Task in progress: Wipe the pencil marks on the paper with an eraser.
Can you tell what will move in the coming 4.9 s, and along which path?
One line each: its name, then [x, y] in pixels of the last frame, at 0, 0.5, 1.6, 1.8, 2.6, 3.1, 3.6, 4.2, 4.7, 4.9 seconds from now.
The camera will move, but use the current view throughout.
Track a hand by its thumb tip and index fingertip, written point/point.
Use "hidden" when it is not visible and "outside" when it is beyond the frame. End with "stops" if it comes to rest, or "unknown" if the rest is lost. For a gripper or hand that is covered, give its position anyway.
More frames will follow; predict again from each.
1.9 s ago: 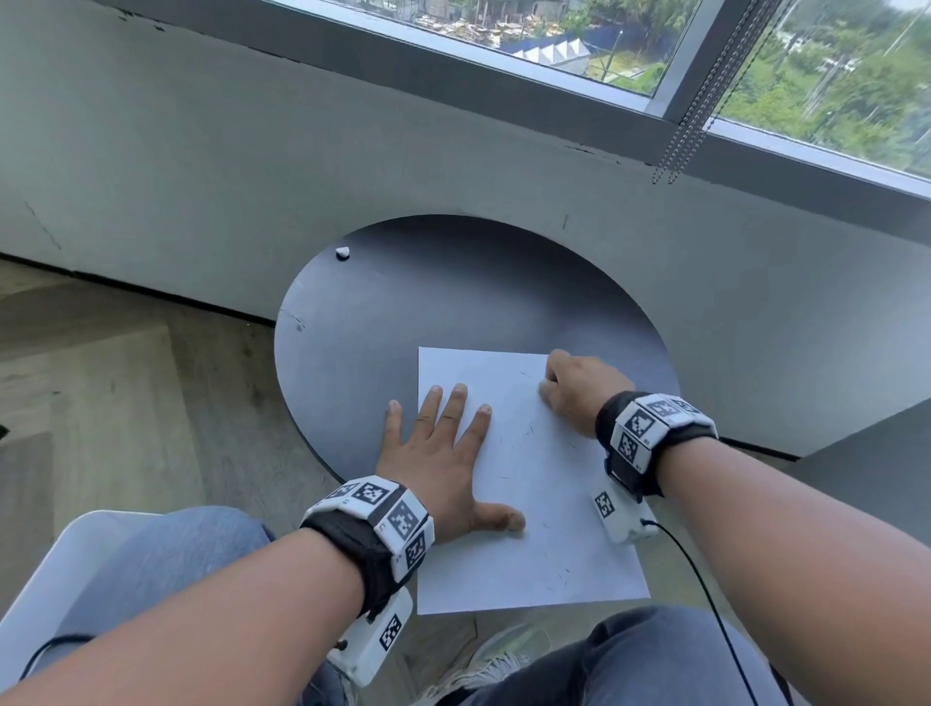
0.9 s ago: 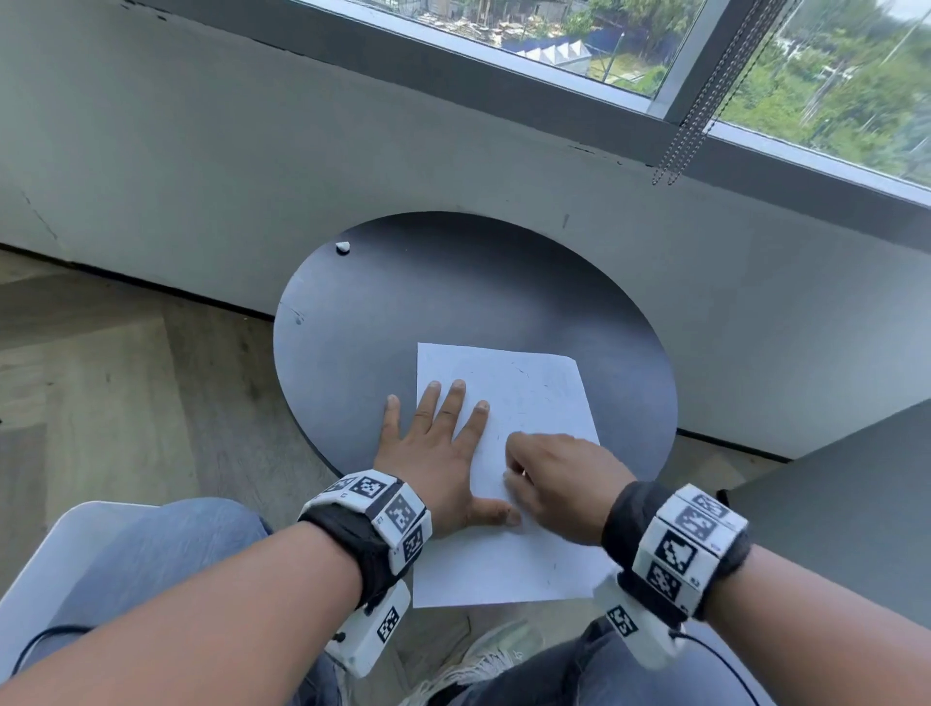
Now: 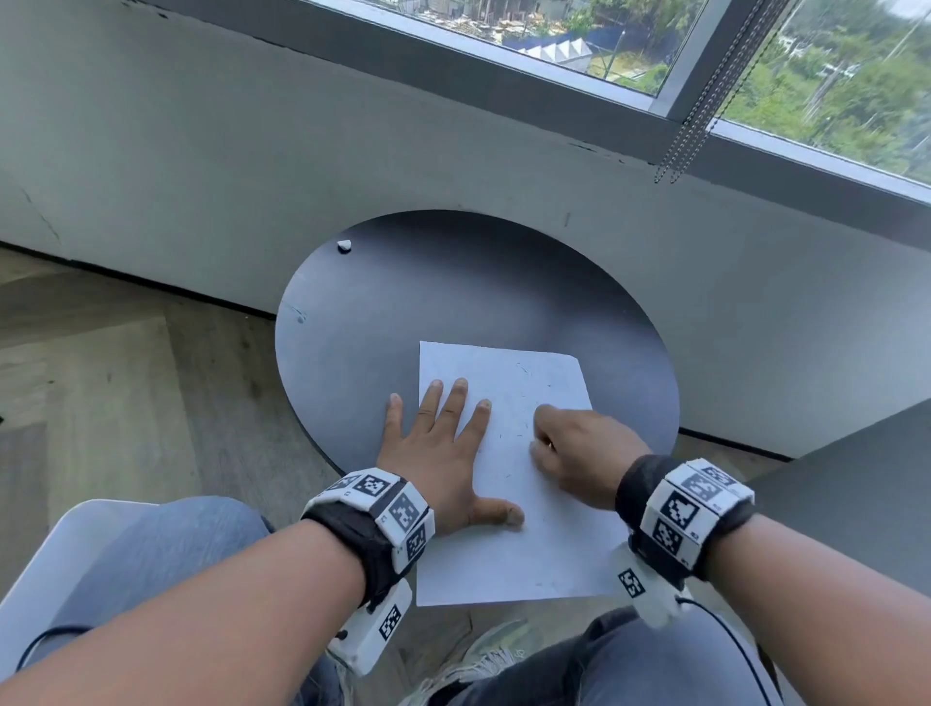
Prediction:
white sheet of paper: [515, 461] [515, 461] [516, 465] [515, 467] [516, 465] [513, 464] [471, 474] [467, 485] stops
left hand: [529, 512]/[483, 396] [526, 511]/[481, 397] [526, 520]/[539, 408] [525, 523]/[538, 407] [531, 525]/[548, 406] [513, 528]/[542, 414] [546, 466]/[522, 390] [536, 505]/[536, 392] [538, 507]/[537, 390] [535, 505]/[527, 389]
right hand: [539, 441]/[553, 445] [527, 475]/[544, 478] [589, 407]/[596, 414] [579, 423]/[591, 430] [566, 462]/[583, 469] [583, 415]/[589, 423] [590, 418]/[601, 430] [555, 404]/[565, 410] [553, 457]/[569, 462] [556, 399]/[566, 406]

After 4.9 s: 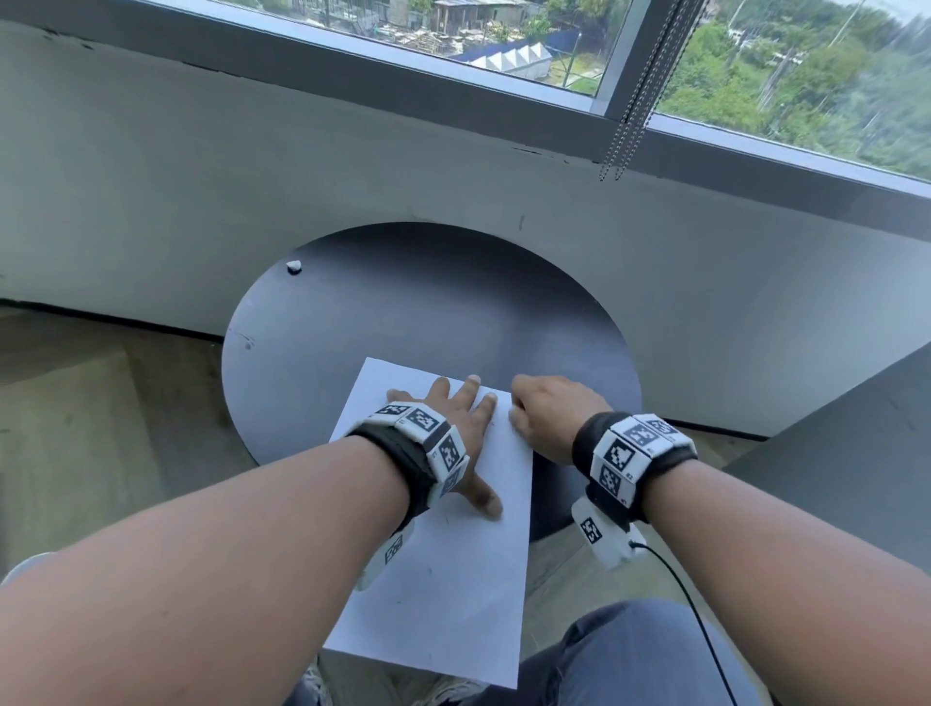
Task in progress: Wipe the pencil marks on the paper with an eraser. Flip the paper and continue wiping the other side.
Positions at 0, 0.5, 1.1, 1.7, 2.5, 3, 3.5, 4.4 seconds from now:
white sheet of paper: [432, 501] [430, 501] [433, 501] [442, 507] [445, 511] [447, 512] [437, 504] [328, 304]
left hand: [499, 514]/[487, 396] [503, 515]/[481, 392] [499, 503]/[482, 390] [508, 499]/[470, 404] [495, 490]/[462, 392] [490, 487]/[460, 389] [445, 463]/[397, 379] [277, 254]/[264, 147]
right hand: [515, 405]/[526, 410] [498, 450]/[510, 454] [482, 471]/[498, 467] [495, 389]/[504, 394] [490, 412]/[500, 416] [480, 465]/[494, 465] [486, 386]/[492, 392] [427, 264]/[433, 276]

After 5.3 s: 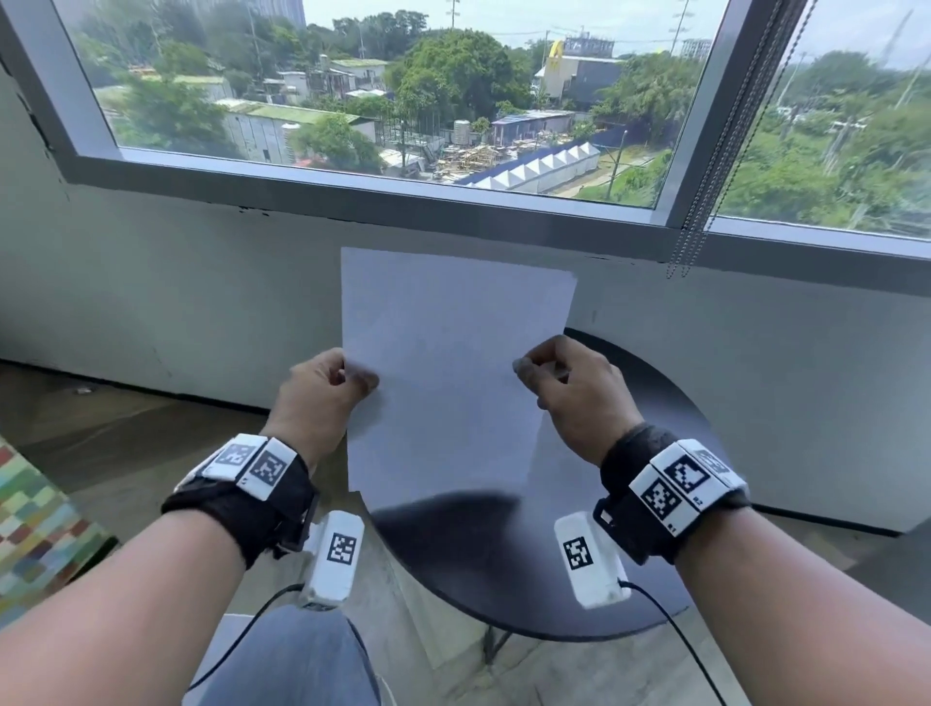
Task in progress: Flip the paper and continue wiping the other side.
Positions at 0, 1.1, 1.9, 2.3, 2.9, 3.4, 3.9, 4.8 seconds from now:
white sheet of paper: [448, 376] [528, 557] [522, 560] [518, 569] [519, 568] [522, 568] [521, 567] [511, 563]
small white eraser: hidden [553, 526] [559, 467] hidden hidden hidden hidden [593, 489]
left hand: [385, 372]/[381, 368] [520, 576]/[500, 470] [551, 569]/[538, 463] [552, 588]/[540, 467] [552, 584]/[539, 464] [530, 579]/[516, 460] [526, 578]/[513, 460] [548, 574]/[546, 467]
right hand: [520, 359]/[528, 372] [553, 521]/[554, 525] [562, 460]/[566, 467] [552, 512]/[562, 521] [546, 506]/[554, 512] [546, 492]/[557, 496] [534, 460]/[545, 462] [595, 483]/[601, 489]

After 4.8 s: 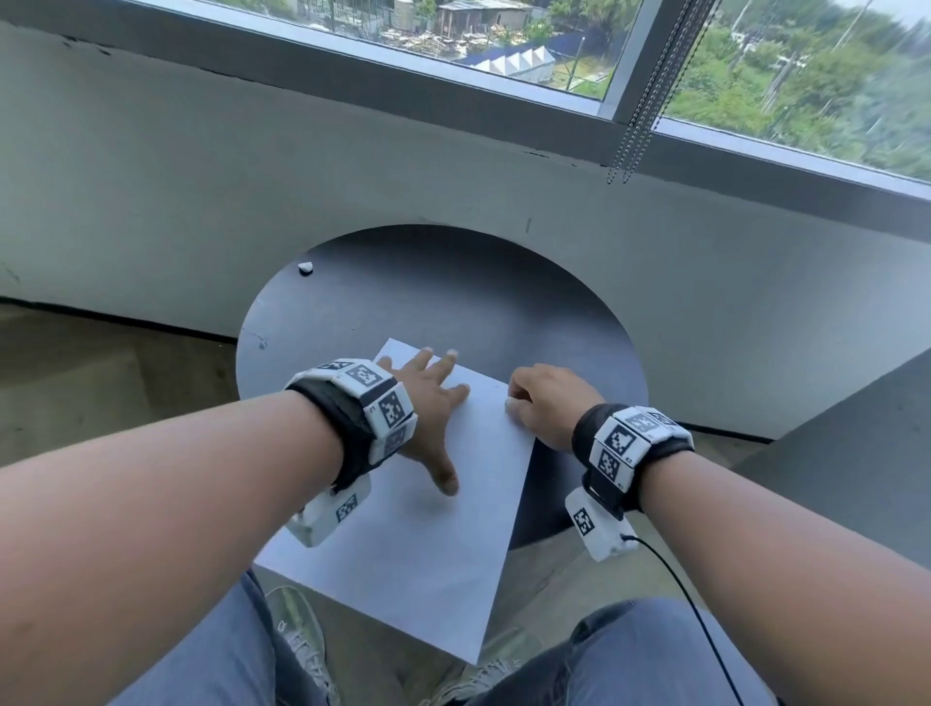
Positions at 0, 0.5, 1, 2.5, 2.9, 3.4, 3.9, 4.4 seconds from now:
white sheet of paper: [419, 480] [436, 478] [435, 477] [415, 468] [412, 469] [427, 455] [434, 446] [435, 440]
small white eraser: [511, 405] hidden hidden [490, 441] [541, 338] [500, 333] [539, 339] [513, 332]
left hand: [456, 490]/[462, 383] [487, 512]/[481, 391] [486, 514]/[481, 393] [408, 435]/[407, 370] [388, 465]/[389, 387] [406, 462]/[393, 383] [404, 450]/[396, 379] [415, 457]/[398, 379]
right hand: [513, 399]/[518, 405] [495, 472]/[504, 477] [481, 471]/[496, 474] [486, 444]/[491, 449] [537, 336]/[533, 339] [494, 336]/[491, 338] [532, 338]/[527, 342] [510, 331]/[510, 338]

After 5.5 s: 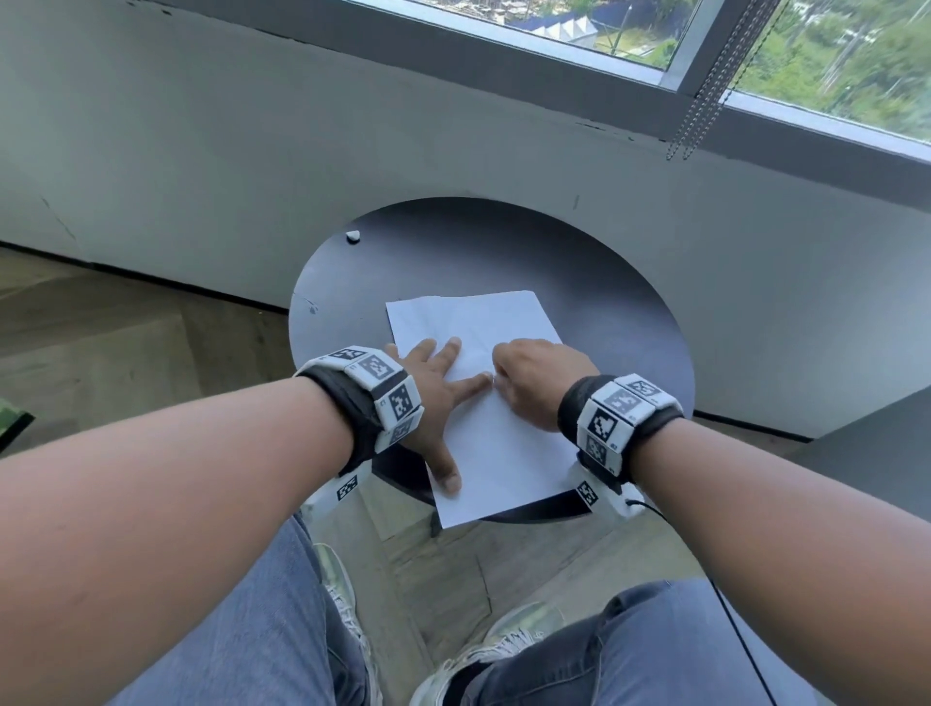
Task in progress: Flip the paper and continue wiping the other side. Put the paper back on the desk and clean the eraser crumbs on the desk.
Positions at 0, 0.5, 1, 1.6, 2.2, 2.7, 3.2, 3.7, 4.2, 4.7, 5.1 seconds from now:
white sheet of paper: [484, 396] [488, 396] [489, 398] [514, 413] [524, 431] [525, 416] [523, 413] [524, 416] [520, 415] [532, 411] [497, 324]
left hand: [454, 489]/[487, 368] [453, 493]/[491, 369] [457, 494]/[493, 370] [456, 468]/[442, 362] [458, 486]/[448, 362] [458, 473]/[448, 360] [450, 489]/[448, 363] [451, 487]/[447, 361] [457, 462]/[443, 360] [499, 360]/[477, 311] [431, 283]/[444, 269]
right hand: [500, 371]/[510, 376] [522, 394]/[533, 399] [542, 408]/[552, 409] [504, 430]/[517, 434] [479, 394]/[490, 401] [470, 368]/[478, 368] [436, 441]/[432, 443] [442, 447]/[447, 448] [557, 371]/[563, 382] [571, 397]/[580, 408] [581, 324]/[588, 335]

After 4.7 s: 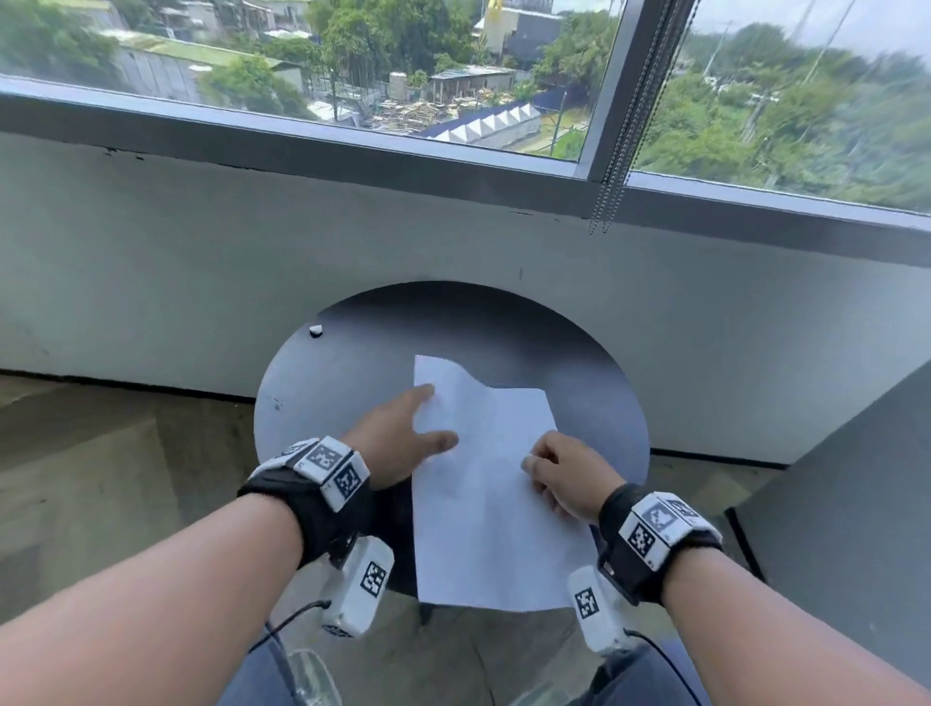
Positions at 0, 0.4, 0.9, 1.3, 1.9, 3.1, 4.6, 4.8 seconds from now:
white sheet of paper: [492, 480] [445, 403] [316, 339] [335, 333] [453, 356] [477, 333] stops
small white eraser: hidden hidden hidden [459, 376] hidden [510, 361] stops
left hand: [453, 435]/[431, 389] [378, 373]/[388, 361] [239, 318]/[253, 307] [275, 336]/[275, 336] [382, 389]/[389, 336] [460, 408]/[442, 387] [413, 468]/[400, 407] [428, 538]/[430, 460]
right hand: [528, 461]/[538, 472] [523, 393]/[531, 402] [416, 377]/[427, 385] [430, 372]/[440, 382] [504, 391]/[505, 395] [509, 367]/[512, 367] [542, 433]/[573, 410] [480, 504]/[507, 443]

